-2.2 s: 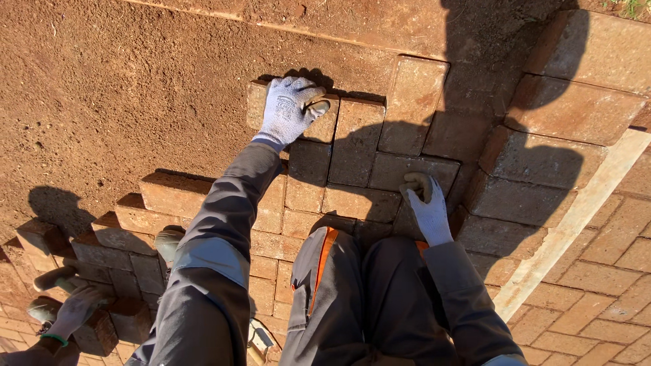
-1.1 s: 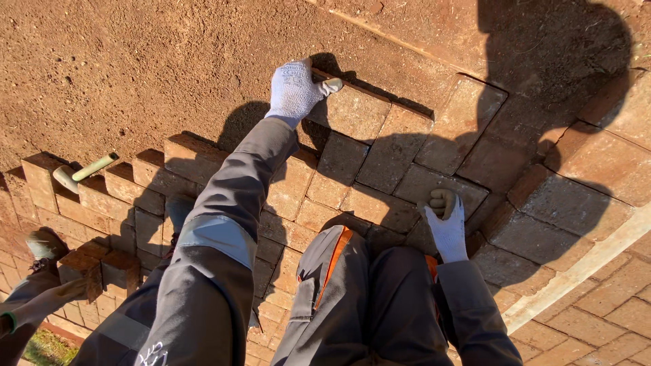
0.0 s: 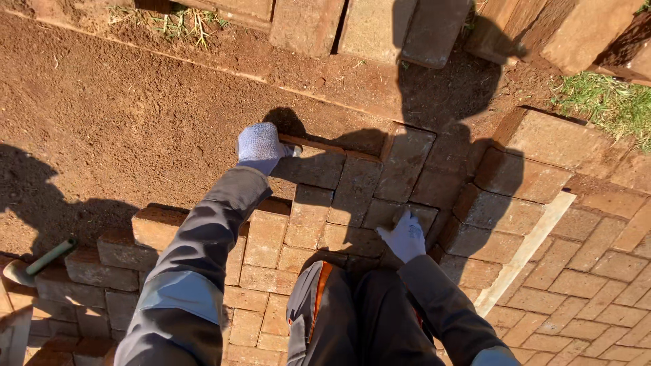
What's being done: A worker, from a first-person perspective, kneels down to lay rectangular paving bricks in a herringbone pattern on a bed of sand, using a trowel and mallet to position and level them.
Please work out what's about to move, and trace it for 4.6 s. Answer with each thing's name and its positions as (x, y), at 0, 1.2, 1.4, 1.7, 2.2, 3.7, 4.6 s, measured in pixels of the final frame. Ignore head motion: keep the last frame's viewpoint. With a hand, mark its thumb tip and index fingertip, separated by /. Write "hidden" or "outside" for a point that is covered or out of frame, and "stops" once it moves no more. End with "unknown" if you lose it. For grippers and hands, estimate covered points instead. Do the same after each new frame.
rectangular tan paving brick: (549, 140) (549, 140) (549, 140) (549, 140) (549, 140) (561, 147) (558, 134)
left hand: (287, 154)/(272, 147) (286, 151)/(273, 144) (291, 149)/(276, 129) (344, 159)/(332, 123) (355, 182)/(335, 146) (317, 202)/(290, 188) (360, 190)/(323, 153)
right hand: (377, 232)/(408, 213) (380, 225)/(401, 215) (382, 222)/(402, 213) (377, 224)/(407, 206) (380, 223)/(403, 205) (514, 134)/(548, 112) (606, 140)/(592, 121)

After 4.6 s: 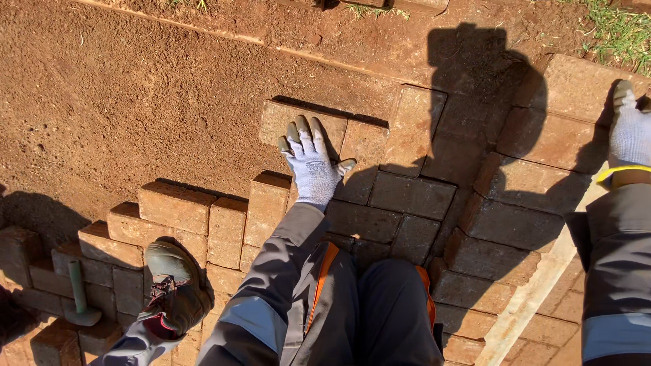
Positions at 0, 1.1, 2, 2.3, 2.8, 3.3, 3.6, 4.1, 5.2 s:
rectangular tan paving brick: (585, 89) (482, 112) (315, 163) (301, 153) (313, 164) (388, 203) (379, 199) (356, 84) (352, 100)
left hand: (356, 167)/(313, 124) (355, 161)/(318, 124) (291, 135)/(257, 117) (285, 139)/(259, 120) (278, 145)/(261, 127) (308, 107)/(261, 99) (302, 111)/(262, 100) (303, 115)/(264, 103) (329, 109)/(302, 77)
right hand: (648, 90)/(628, 71) (469, 138)/(497, 110) (290, 196)/(297, 159) (281, 185)/(283, 157) (299, 191)/(298, 168) (403, 227)/(414, 211) (356, 237)/(387, 188) (365, 134)/(373, 82) (402, 130)/(420, 108)

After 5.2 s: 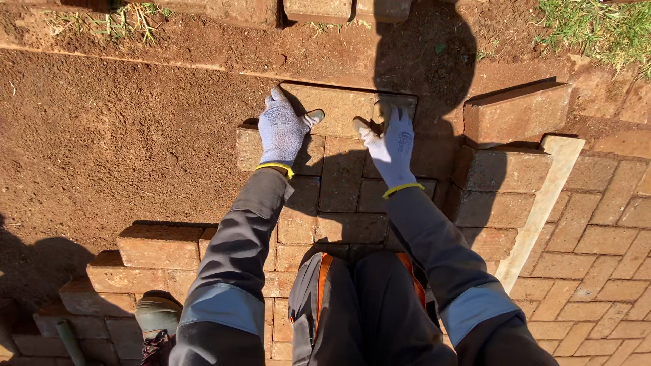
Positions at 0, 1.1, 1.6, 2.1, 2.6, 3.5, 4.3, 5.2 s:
rectangular reddish paving brick: (519, 114) (519, 114) (513, 108) (459, 110) (325, 93) (382, 151) (409, 176) (343, 184)
left hand: (309, 125)/(277, 98) (315, 124)/(277, 95) (274, 168)/(233, 159) (302, 206)/(275, 189) (306, 207)/(281, 193) (302, 208)/(277, 194) (308, 113)/(290, 111) (226, 209)/(195, 203)
right hand: (384, 138)/(399, 115) (366, 123)/(378, 102) (511, 154)/(530, 161) (454, 142)/(464, 114) (320, 140)/(314, 117) (352, 168)/(366, 115) (388, 200)/(410, 173) (319, 192)/(352, 182)

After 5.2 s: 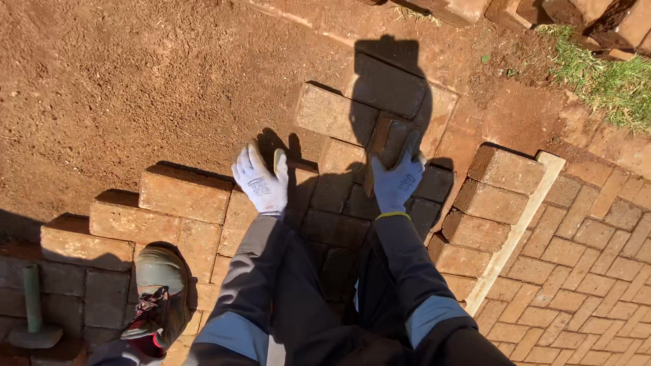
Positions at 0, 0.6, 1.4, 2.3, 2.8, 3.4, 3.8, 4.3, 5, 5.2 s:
rectangular reddish paving brick: (391, 153) (384, 164) (392, 167) (385, 152) (391, 148) (398, 151) (368, 125) (384, 164) (359, 152) (368, 148)
left hand: (285, 151)/(255, 139) (287, 169)/(266, 158) (287, 169)/(267, 159) (314, 96)/(301, 107) (316, 111)/(300, 110) (309, 112)/(297, 114) (312, 116)/(298, 113) (316, 125)/(291, 108) (305, 125)/(296, 120) (303, 125)/(296, 122)
right hand: (374, 153)/(403, 150) (364, 173)/(400, 164) (371, 172)/(409, 166) (361, 168)/(393, 167) (367, 159)/(402, 155) (377, 157)/(418, 149) (339, 136)/(375, 127) (358, 165)/(396, 163) (328, 161)/(368, 153) (354, 157)/(380, 152)

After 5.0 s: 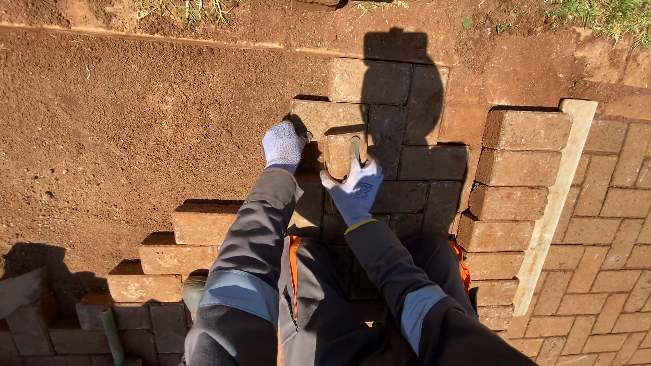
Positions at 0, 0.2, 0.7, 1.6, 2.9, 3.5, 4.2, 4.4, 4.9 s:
rectangular reddish paving brick: (346, 156) (352, 150) (360, 78) (434, 122) (346, 178) (340, 202) (370, 185) (376, 181) (363, 201)
left hand: (300, 141)/(291, 139) (298, 142)/(292, 141) (296, 136)/(297, 141) (297, 143)/(289, 141) (288, 195)/(290, 193) (260, 194)/(258, 196) (297, 188)/(280, 182) (245, 206)/(216, 205) (244, 213)/(215, 215)
right hand: (316, 172)/(358, 154) (338, 163)/(368, 151) (328, 95)/(366, 72) (416, 132)/(455, 118) (323, 205)/(351, 178) (322, 228)/(348, 205) (351, 206)/(386, 184) (352, 204)/(389, 184) (343, 219)/(391, 194)

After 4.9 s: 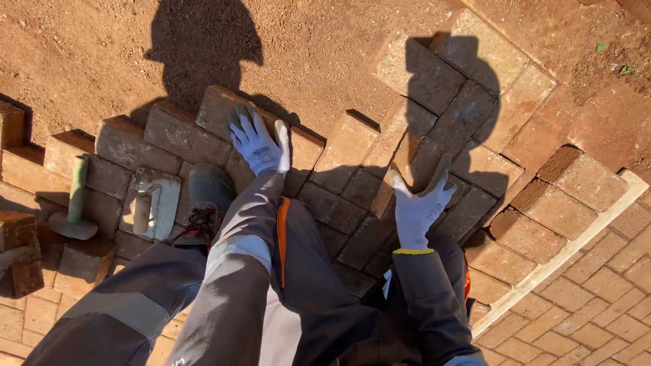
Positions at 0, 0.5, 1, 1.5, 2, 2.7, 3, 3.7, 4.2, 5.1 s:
rectangular reddish paving brick: (415, 171) (342, 153) (332, 149) (412, 139) (408, 143) (351, 131) (349, 71) (356, 93) stops
left hand: (283, 127)/(254, 113) (286, 132)/(257, 118) (287, 133)/(256, 116) (285, 129)/(253, 116) (285, 125)/(253, 112) (332, 115)/(329, 99) (318, 58)/(300, 43) (334, 80)/(322, 57) (340, 89)/(329, 67) (325, 94)/(315, 86)
right hand: (388, 180)/(444, 178) (316, 161)/(364, 142) (306, 168)/(343, 149) (382, 153)/(427, 147) (390, 160)/(429, 175) (346, 180)/(377, 123) (412, 138)/(423, 111) (387, 154)/(414, 112) (376, 147)/(408, 115) (381, 150)/(411, 113)

